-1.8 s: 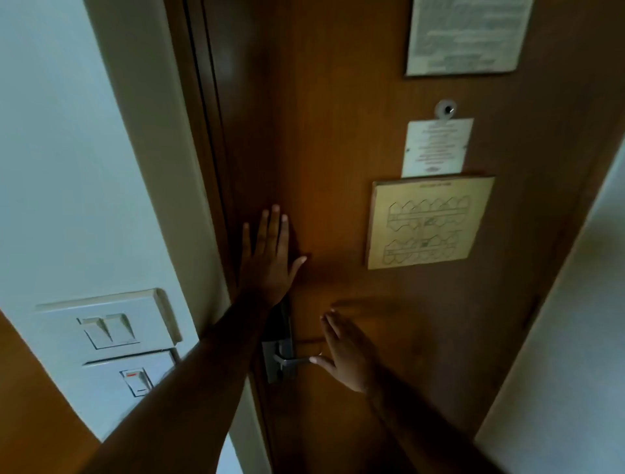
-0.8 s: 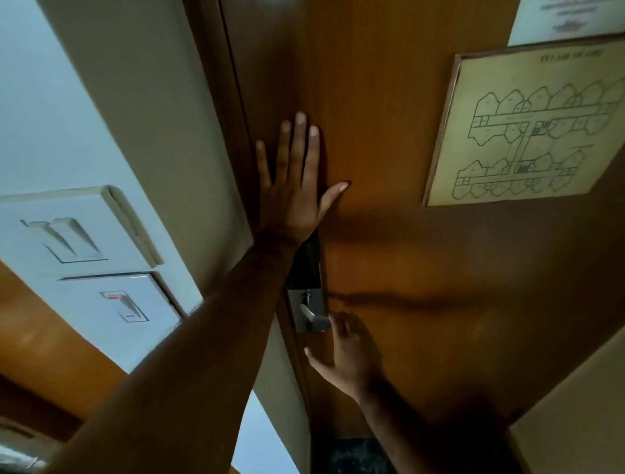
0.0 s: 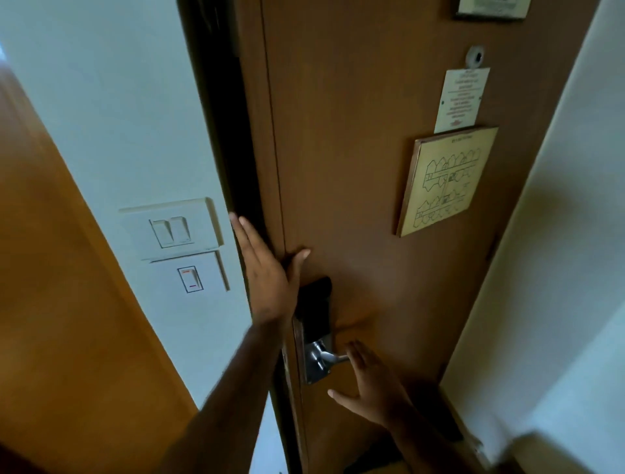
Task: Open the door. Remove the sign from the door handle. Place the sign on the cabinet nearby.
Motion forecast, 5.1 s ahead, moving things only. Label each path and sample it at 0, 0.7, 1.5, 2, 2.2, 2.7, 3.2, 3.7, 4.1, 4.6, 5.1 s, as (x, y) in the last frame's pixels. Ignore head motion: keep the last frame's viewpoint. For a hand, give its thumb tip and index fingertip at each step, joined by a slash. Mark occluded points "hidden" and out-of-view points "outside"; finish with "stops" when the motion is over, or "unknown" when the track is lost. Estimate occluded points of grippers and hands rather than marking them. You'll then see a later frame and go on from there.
brown wooden door: (391, 220) (457, 246) (604, 312) outside outside outside (607, 359) stops
do-not-disturb hanger sign: hidden (327, 418) (437, 473) (456, 454) (457, 441) (463, 363) outside hidden outside outside outside
left hand: (305, 246)/(242, 218) (340, 355)/(328, 337) outside/(419, 426) (442, 466)/(443, 463) (448, 429)/(449, 445) (450, 342)/(459, 330) (592, 356)/outside outside outside outside outside
right hand: (327, 390)/(347, 338) (373, 335)/(392, 248) outside outside outside outside outside unknown

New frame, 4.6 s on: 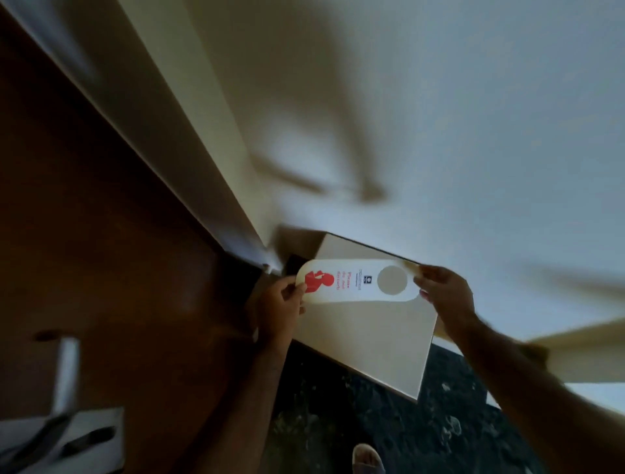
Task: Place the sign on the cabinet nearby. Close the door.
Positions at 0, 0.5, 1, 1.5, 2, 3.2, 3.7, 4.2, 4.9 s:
brown wooden door: (98, 264) (98, 264) (98, 264) (98, 264) (98, 264) outside outside outside outside
do-not-disturb hanger sign: (357, 281) (365, 320) (364, 323) (364, 323) hidden hidden hidden hidden hidden
left hand: (302, 285)/(296, 278) (326, 326)/(319, 320) (316, 273)/(295, 258) (269, 67)/(197, 10) unknown
right hand: (414, 279)/(416, 269) (393, 325)/(404, 310) (371, 260)/(389, 237) (358, 31)/outside unknown

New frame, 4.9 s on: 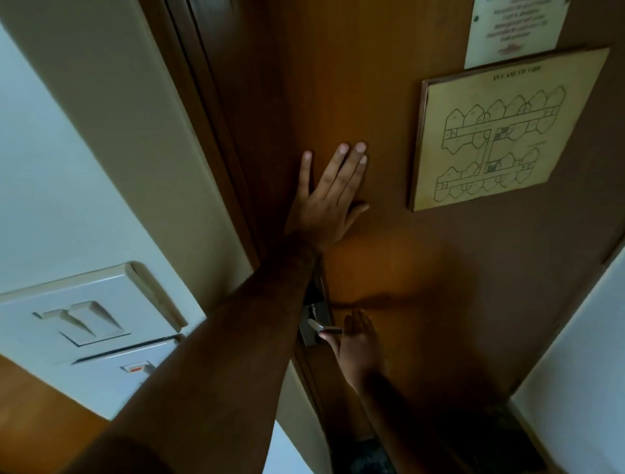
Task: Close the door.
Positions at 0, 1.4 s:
brown wooden door: (420, 205) (449, 178)
left hand: (364, 201)/(357, 155) (415, 173)/(379, 113)
right hand: (322, 330)/(350, 318) (551, 188)/outside

